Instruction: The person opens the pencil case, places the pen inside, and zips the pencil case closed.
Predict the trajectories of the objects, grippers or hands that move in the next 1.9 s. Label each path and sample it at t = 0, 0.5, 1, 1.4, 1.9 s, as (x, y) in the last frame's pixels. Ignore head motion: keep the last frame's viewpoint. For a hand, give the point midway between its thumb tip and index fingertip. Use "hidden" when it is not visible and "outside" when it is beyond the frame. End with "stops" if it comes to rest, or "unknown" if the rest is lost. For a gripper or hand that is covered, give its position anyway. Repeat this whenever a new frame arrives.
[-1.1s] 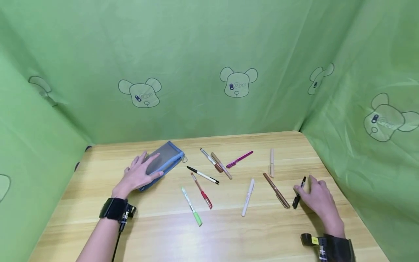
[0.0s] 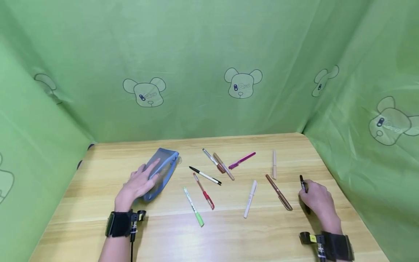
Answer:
black pen: (304, 194) (297, 185) (272, 174) (246, 170) (214, 172)
right hand: (305, 185) (297, 175) (273, 165) (246, 163) (215, 167)

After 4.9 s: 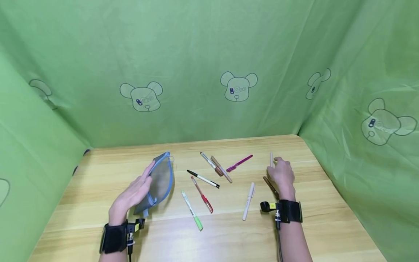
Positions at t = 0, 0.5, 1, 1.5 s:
pale beige pen: (272, 164) (272, 164) (262, 154) (237, 156)
right hand: (274, 163) (276, 166) (264, 156) (240, 160)

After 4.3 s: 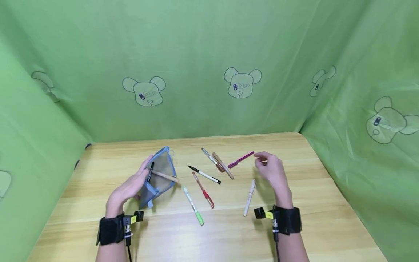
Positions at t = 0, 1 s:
right hand: (257, 158) (276, 189)

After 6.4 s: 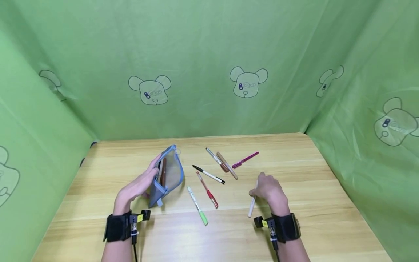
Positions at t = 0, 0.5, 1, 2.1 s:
white pen: (253, 199) (259, 198) (255, 185) hidden
right hand: (256, 189) (259, 185) (252, 175) unknown

